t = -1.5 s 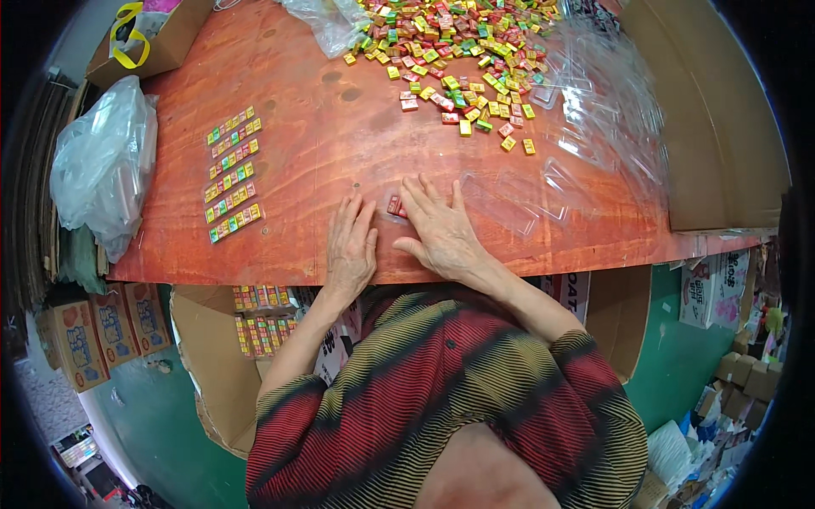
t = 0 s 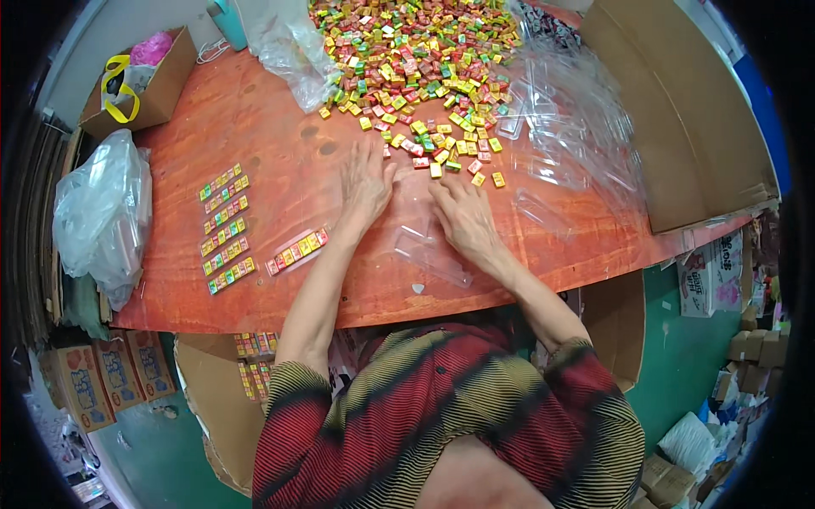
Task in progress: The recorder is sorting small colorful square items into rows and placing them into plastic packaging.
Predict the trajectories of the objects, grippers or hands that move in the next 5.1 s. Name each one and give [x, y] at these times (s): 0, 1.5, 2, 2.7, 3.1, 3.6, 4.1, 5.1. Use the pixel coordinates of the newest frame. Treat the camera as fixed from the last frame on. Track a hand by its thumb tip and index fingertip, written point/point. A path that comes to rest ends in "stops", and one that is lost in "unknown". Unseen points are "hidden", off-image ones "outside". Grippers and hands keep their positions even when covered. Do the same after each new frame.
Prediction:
row of colorful square candies: hidden [398, 183] [394, 179] [407, 188] [409, 194] [409, 195] [406, 195] [398, 199]
left hand: [392, 168]/[382, 139] [403, 197]/[393, 188] [386, 201]/[384, 184] [401, 207]/[391, 179] [413, 210]/[413, 182] [393, 206]/[398, 184] [390, 206]/[394, 178] [391, 223]/[385, 182]
right hand: [439, 211]/[437, 189] [416, 195]/[412, 180] [402, 194]/[400, 187] [424, 181]/[419, 164] [424, 202]/[421, 191] stops

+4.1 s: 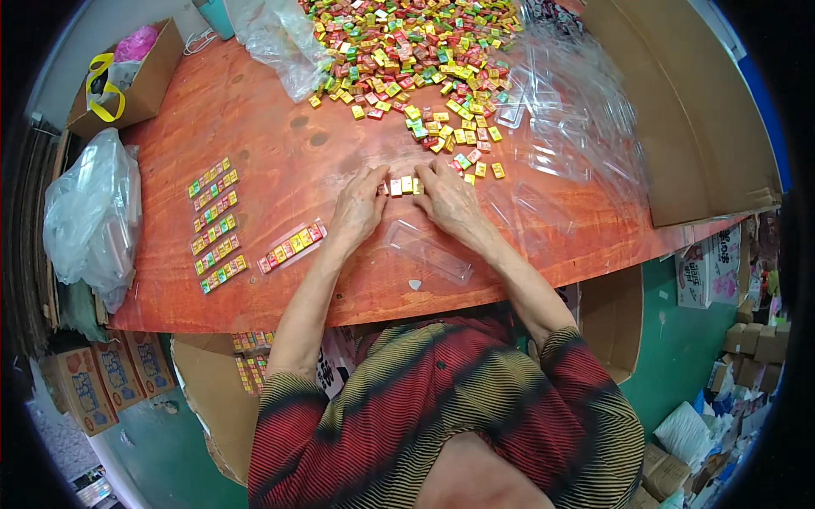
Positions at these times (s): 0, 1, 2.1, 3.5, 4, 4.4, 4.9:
row of colorful square candies: [401, 186] [393, 190] [410, 188] [416, 188] [418, 189] [428, 194] [424, 196]
left hand: [385, 197]/[389, 169] [387, 215]/[379, 173] [404, 199]/[401, 178] [406, 209]/[403, 175] [420, 205]/[417, 174] [426, 209]/[428, 182] [420, 212]/[418, 188]
right hand: [420, 199]/[423, 175] [420, 195]/[423, 178] [442, 198]/[439, 181] [459, 190]/[459, 169] [473, 186]/[471, 176] [445, 194]/[450, 180] [458, 174]/[463, 158]

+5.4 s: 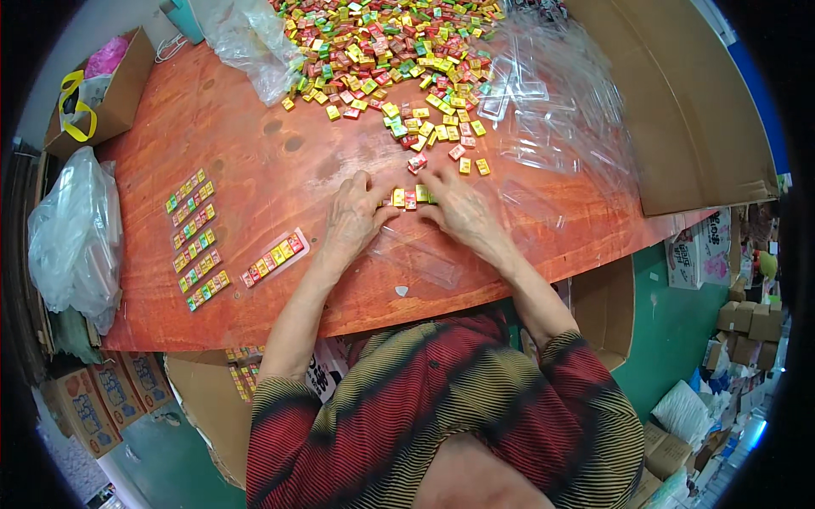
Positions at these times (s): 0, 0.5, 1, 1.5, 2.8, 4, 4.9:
clear pack of red and yellow candies: [273, 258] [273, 258] [273, 258] [273, 258] [273, 258] [269, 288] [208, 309]
clear plastic tray: [416, 260] [414, 259] [412, 258] [414, 255] [408, 249] [309, 302] [235, 321]
row of colorful square candies: [405, 197] [416, 249] [414, 258] [416, 260] [406, 254] [304, 309] [228, 324]
left hand: [396, 212]/[394, 188] [407, 256]/[412, 229] [399, 257]/[400, 225] [392, 238]/[393, 216] unknown
right hand: [426, 207]/[429, 181] [434, 259]/[431, 233] [444, 277]/[438, 252] [444, 270]/[438, 254] [419, 303]/[417, 246] [356, 294]/[340, 270] [327, 281]/[313, 264]

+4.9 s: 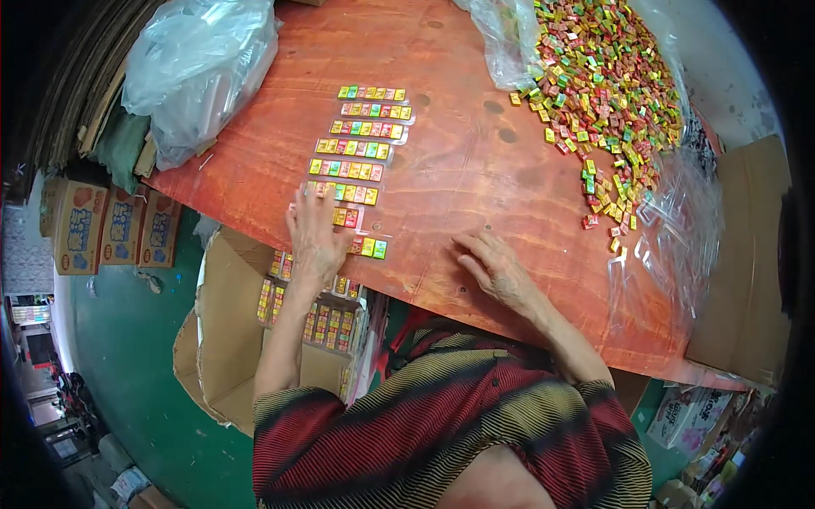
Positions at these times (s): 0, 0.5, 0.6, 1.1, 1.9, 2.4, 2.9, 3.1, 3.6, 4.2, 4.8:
clear pack of red and yellow candies: [334, 216] [343, 216] [342, 215] [339, 211] [295, 156] [292, 149] [287, 139] [287, 132] [295, 137] stops
clear plastic tray: [357, 246] [348, 245] [349, 244] [358, 240] [310, 182] [303, 175] [288, 164] [286, 153] [300, 156] stops
row of colorful square candies: [359, 246] [352, 245] [354, 244] [363, 239] [315, 183] [307, 174] [292, 165] [289, 154] [300, 156] stops
clear plastic tray: hidden hidden hidden hidden hidden hidden hidden hidden [607, 283] [569, 267] [560, 286]
clear pack of multicolored candies: [372, 93] [372, 93] [372, 93] [372, 89] [338, 60] [327, 50] [340, 44] stops
clear pack of multicolored candies: [376, 111] [376, 111] [376, 111] [375, 107] [337, 76] [325, 67] [336, 56] stops
clear pack of multicolored candies: [367, 129] [367, 129] [367, 129] [366, 125] [329, 91] [316, 82] [326, 69] stops
clear pack of multicolored candies: [353, 149] [353, 149] [353, 149] [353, 144] [316, 111] [305, 103] [314, 85] stops
clear pack of multicolored candies: [346, 169] [346, 169] [346, 169] [346, 169] [309, 120] [300, 113] [306, 100] stops
clear pack of multicolored candies: [344, 192] [344, 192] [344, 192] [344, 186] [303, 133] [297, 121] stops
left hand: [358, 230]/[329, 189] [354, 221]/[323, 186] [361, 226]/[327, 189] [389, 236]/[359, 194] [338, 180]/[311, 151] [324, 175]/[299, 145] [287, 156]/[277, 129] [284, 145]/[274, 121] [549, 286]/[569, 266] [517, 258]/[531, 236] [518, 218]/[523, 204]
right hand: [461, 263]/[456, 241] [384, 283]/[369, 246] [384, 279]/[369, 240] [371, 145]/[377, 107] [327, 110]/[336, 81] [317, 99]/[325, 73] [384, 204]/[387, 162] [522, 275]/[526, 251] [572, 286]/[579, 272] [605, 257]/[608, 248] [555, 207]/[556, 193]

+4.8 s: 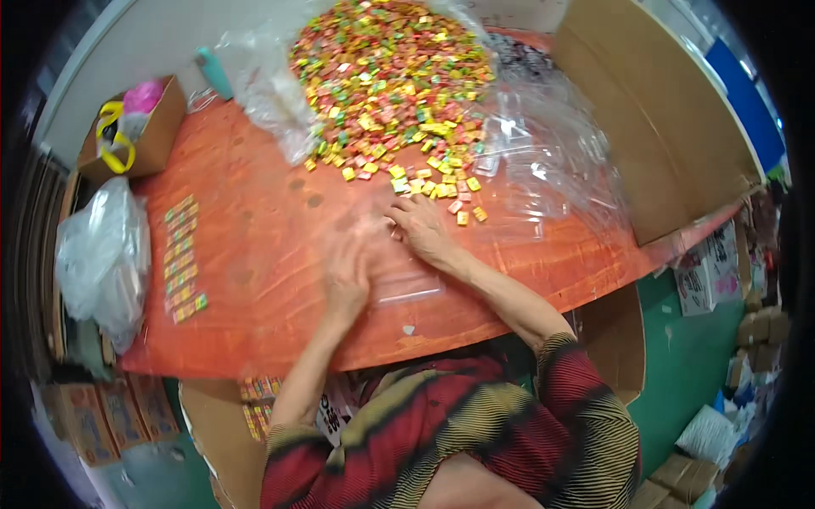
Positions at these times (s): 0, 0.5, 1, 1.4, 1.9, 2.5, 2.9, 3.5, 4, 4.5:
handful of loose colorful candies: [367, 167] [374, 164] [364, 210] stops
left hand: [366, 259]/[364, 245] [374, 185]/[367, 163] [394, 294]/[380, 263] [405, 282]/[394, 257] [391, 271]/[386, 249] [376, 267]/[374, 252] [389, 276]/[390, 252] [403, 280]/[404, 253] [404, 272]/[403, 250] [400, 278]/[400, 253]
right hand: [397, 226]/[390, 215] [375, 184]/[369, 160] [447, 247]/[441, 225] [462, 240]/[461, 227] [423, 262]/[421, 246] [419, 256]/[419, 247] [420, 251]/[426, 242] [435, 269]/[429, 246] [424, 269]/[416, 244] [417, 244]/[422, 230]

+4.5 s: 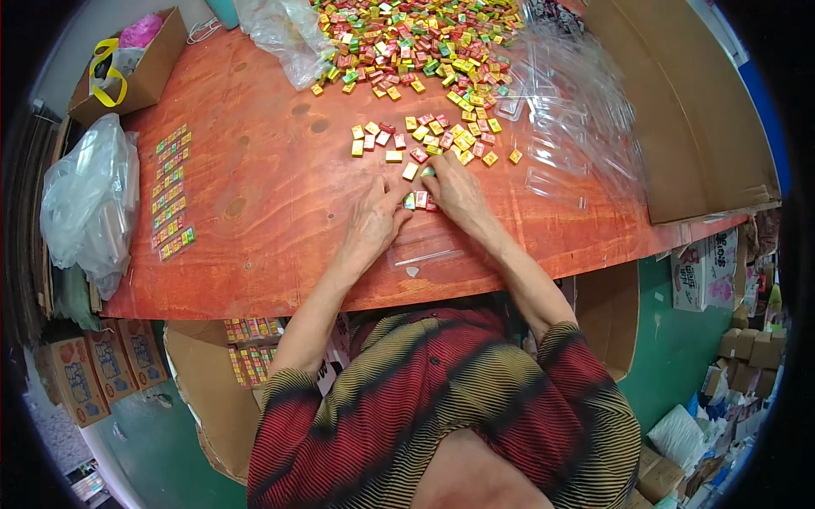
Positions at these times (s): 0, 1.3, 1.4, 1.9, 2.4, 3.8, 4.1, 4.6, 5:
clear plastic tray: [423, 248] [423, 248] [423, 248] [423, 248] [423, 248] [441, 242] stops
row of colorful square candies: [416, 200] [414, 201] [413, 200] [396, 203] [408, 201] [435, 240] stops
left hand: [408, 216]/[410, 188] [390, 218]/[389, 190] [389, 217]/[387, 192] [379, 223]/[374, 189] [399, 215]/[403, 187] [419, 266]/[406, 223] [409, 252]/[403, 221] [412, 248]/[401, 227] [415, 256]/[401, 221]
right hand: [429, 182]/[436, 167] [465, 197]/[466, 184] [462, 197]/[461, 182] [402, 216]/[392, 181] [428, 213]/[419, 190] [433, 276]/[435, 227] [437, 273]/[440, 224] [465, 263]/[475, 215] [459, 273]/[470, 224]

